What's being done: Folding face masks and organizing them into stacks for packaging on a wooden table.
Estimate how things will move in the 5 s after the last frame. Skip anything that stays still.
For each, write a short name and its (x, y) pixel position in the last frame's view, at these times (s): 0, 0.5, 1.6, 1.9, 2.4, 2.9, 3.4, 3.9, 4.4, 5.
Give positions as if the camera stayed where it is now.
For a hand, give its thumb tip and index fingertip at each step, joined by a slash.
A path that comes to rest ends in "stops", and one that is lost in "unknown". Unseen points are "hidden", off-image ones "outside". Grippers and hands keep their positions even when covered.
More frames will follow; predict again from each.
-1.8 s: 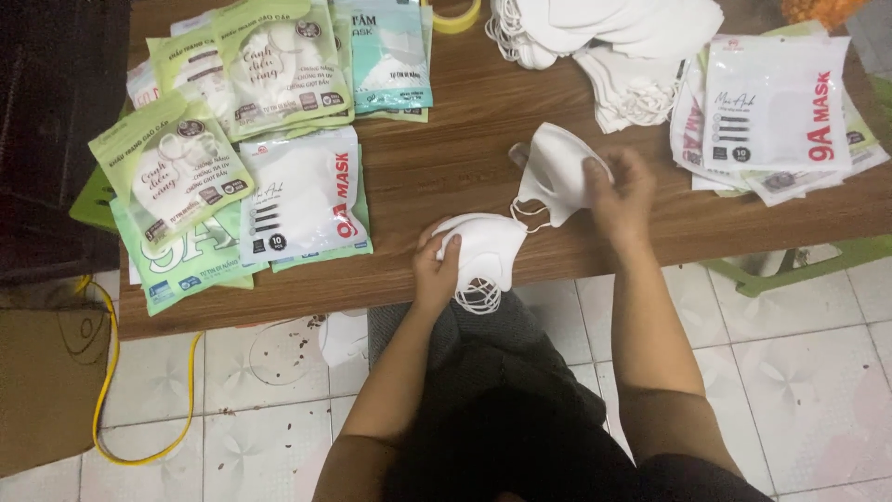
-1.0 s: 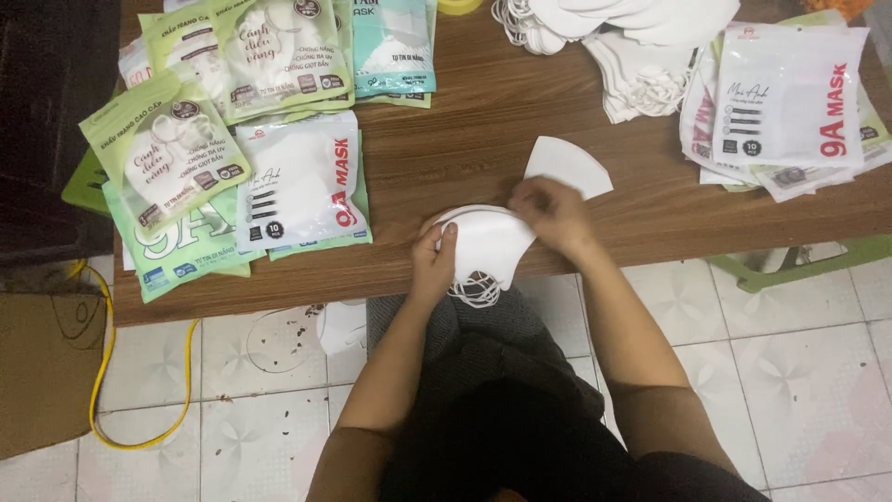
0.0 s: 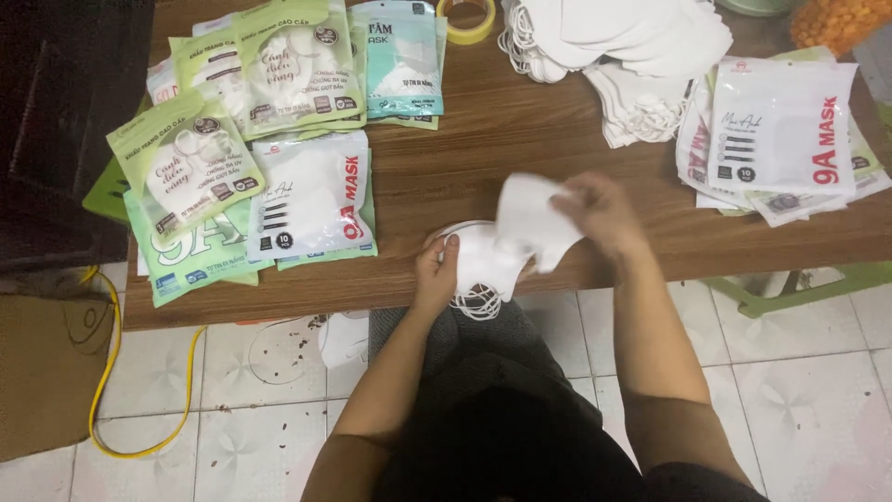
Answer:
small bunch of white masks: (637, 103) (637, 103) (573, 169) (583, 164) (588, 140) (589, 155) (588, 155) (604, 154) stops
single white face mask: hidden hidden hidden hidden hidden hidden hidden hidden (618, 149) (506, 256)
right hand: (552, 205)/(560, 190) (558, 162)/(568, 142) (601, 150)/(609, 130) (540, 193)/(554, 142) (587, 153)/(606, 98) (619, 147)/(618, 124) (582, 167)/(625, 122) (591, 175)/(624, 136) (593, 175)/(619, 156) (517, 242)/(521, 234)

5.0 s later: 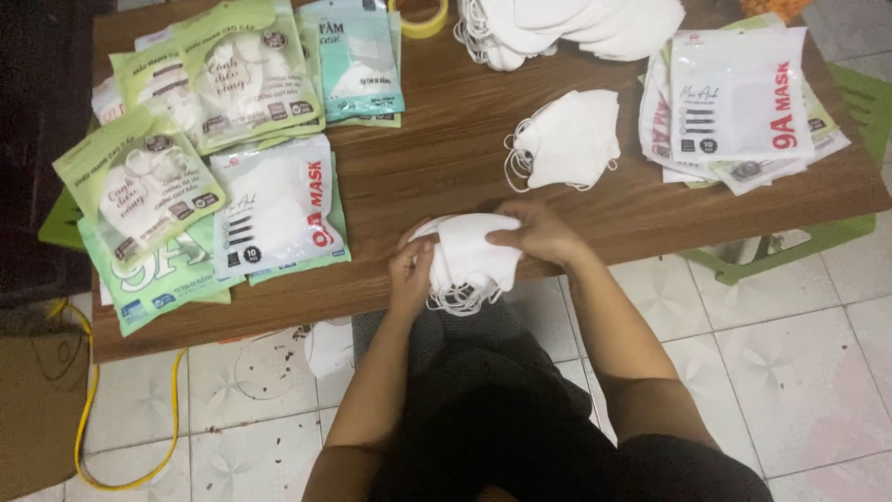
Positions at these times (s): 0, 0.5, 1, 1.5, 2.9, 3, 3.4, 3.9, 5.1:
single white face mask: hidden hidden hidden (576, 132) (490, 228) (477, 245) (470, 249) hidden hidden
right hand: (487, 234)/(492, 225) (576, 159)/(596, 138) (584, 157)/(592, 144) (581, 158)/(600, 134) (509, 207)/(513, 190) (496, 224)/(496, 209) (483, 229)/(487, 211) (488, 231)/(493, 218) (504, 226)/(500, 211)

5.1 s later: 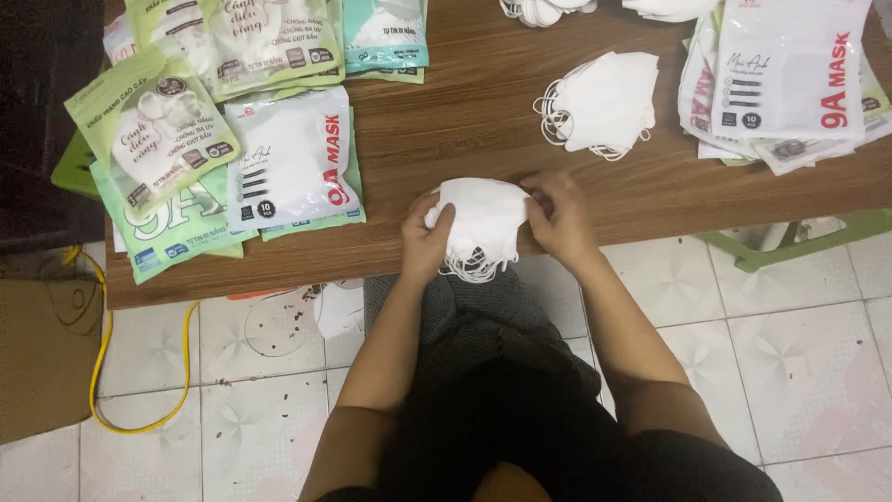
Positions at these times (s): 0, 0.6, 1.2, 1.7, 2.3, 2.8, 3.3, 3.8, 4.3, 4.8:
thick stack of folded white masks: (482, 220) (476, 226) (480, 208) (489, 218) (485, 206) (488, 210) (486, 211) (477, 176) (436, 72) (446, 63)
left hand: (450, 205)/(448, 194) (448, 206)/(438, 188) (424, 191)/(446, 198) (438, 195)/(440, 170) (442, 191)/(454, 204) (443, 194)/(456, 203) (441, 195)/(452, 207) (434, 173)/(447, 178) (408, 86)/(414, 96) (436, 110)/(421, 74)
right hand: (528, 195)/(525, 179) (508, 236)/(491, 194) (491, 235)/(495, 219) (491, 232)/(500, 202) (490, 218)/(499, 188) (487, 215)/(488, 191) (486, 211)/(488, 188) (480, 178)/(483, 167) (446, 77)/(457, 75) (438, 54)/(453, 55)

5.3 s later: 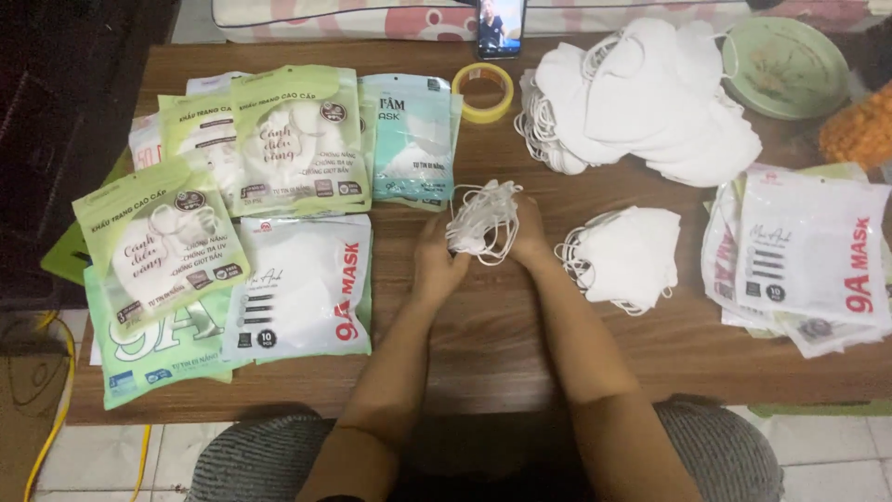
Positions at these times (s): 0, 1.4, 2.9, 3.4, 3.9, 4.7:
thick stack of folded white masks: (484, 219) (496, 303) (488, 301) (490, 303) stops
left hand: (472, 234)/(460, 211) (517, 362)/(469, 251) (463, 262)/(482, 271) (465, 260)/(484, 270) (468, 264)/(483, 274) (468, 267)/(483, 274)
right hand: (478, 221)/(487, 209) (519, 324)/(515, 290) (521, 285)/(514, 269) (517, 287)/(516, 254) (518, 283)/(515, 276) (521, 284)/(512, 267)

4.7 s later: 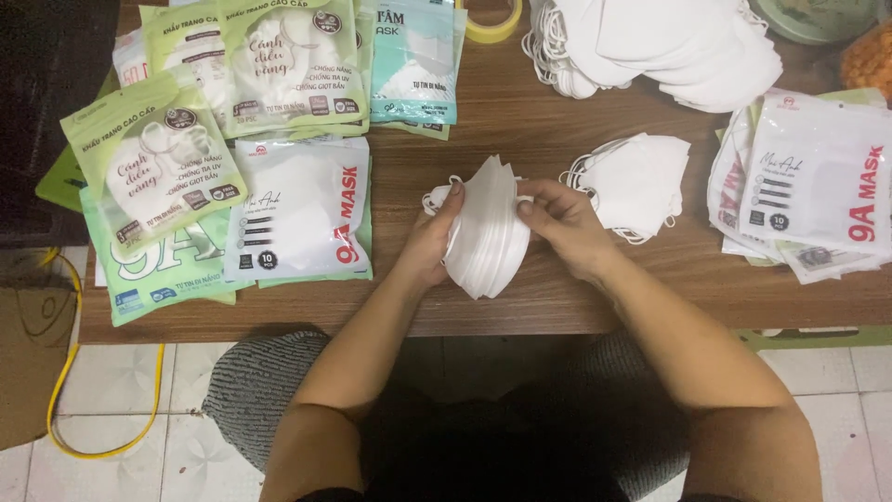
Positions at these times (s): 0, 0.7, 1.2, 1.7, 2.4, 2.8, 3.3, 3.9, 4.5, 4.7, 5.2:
right hand: (514, 203)/(506, 189) (514, 208)/(508, 182) (511, 217)/(507, 190) (515, 207)/(505, 195) (507, 222)/(501, 189) (507, 224)/(502, 196) (515, 214)/(507, 194) (510, 220)/(511, 184) (516, 208)/(507, 203) (513, 206)/(503, 198) (510, 220)/(510, 179)

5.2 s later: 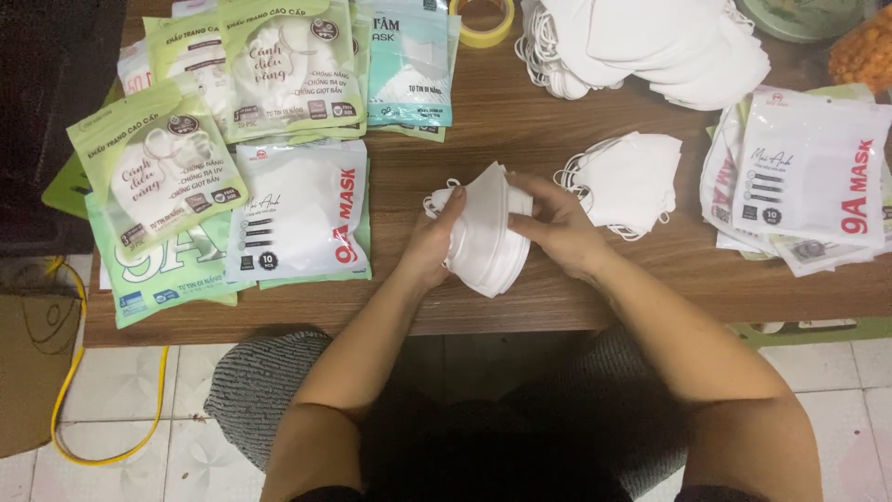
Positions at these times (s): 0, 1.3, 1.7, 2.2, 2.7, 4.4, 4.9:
thick stack of folded white masks: (489, 231) (585, 118) (500, 199) (435, 171) (343, 153) (341, 145) (386, 167)
single white face mask: hidden (547, 195) (525, 222) (502, 252) (578, 190) (602, 174) (602, 174)
left hand: (464, 185)/(474, 198) (465, 196)/(450, 180) (505, 215)/(486, 199) (421, 181)/(411, 163) (325, 165)/(338, 141) (329, 152)/(332, 135) (376, 164)/(354, 146)
right hand: (505, 218)/(505, 177) (603, 154)/(637, 87) (511, 208)/(538, 148) (501, 271)/(487, 224) (572, 188)/(580, 162) unknown

